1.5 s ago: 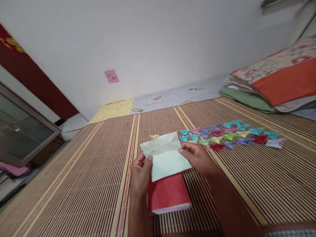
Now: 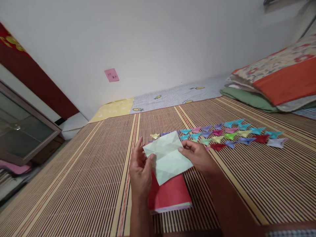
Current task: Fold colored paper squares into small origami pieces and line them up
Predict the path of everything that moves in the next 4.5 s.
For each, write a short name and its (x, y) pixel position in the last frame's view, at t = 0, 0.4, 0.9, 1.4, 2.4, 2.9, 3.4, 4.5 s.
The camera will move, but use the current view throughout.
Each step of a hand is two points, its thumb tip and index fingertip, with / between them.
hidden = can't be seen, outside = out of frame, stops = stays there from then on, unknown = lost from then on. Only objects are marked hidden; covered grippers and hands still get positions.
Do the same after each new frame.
pale green paper square: (167, 157) (168, 160) (170, 165) (168, 164) (164, 162) (168, 154) (171, 156) (171, 159)
red paper square: (165, 149) (165, 146) (165, 142) (183, 178) (172, 188) stops
left hand: (153, 153)/(143, 139) (156, 155)/(151, 146) (158, 157)/(161, 151) (153, 159)/(152, 162) (152, 154)/(147, 156) (159, 154)/(159, 148) (156, 165)/(164, 157) (165, 154)/(169, 152)
right hand: (177, 149)/(179, 151) (176, 149)/(177, 151) (175, 148)/(177, 151) (176, 151)/(176, 154) (185, 138)/(180, 145) (176, 149)/(177, 147) (188, 136)/(179, 137) (172, 156)/(169, 148)

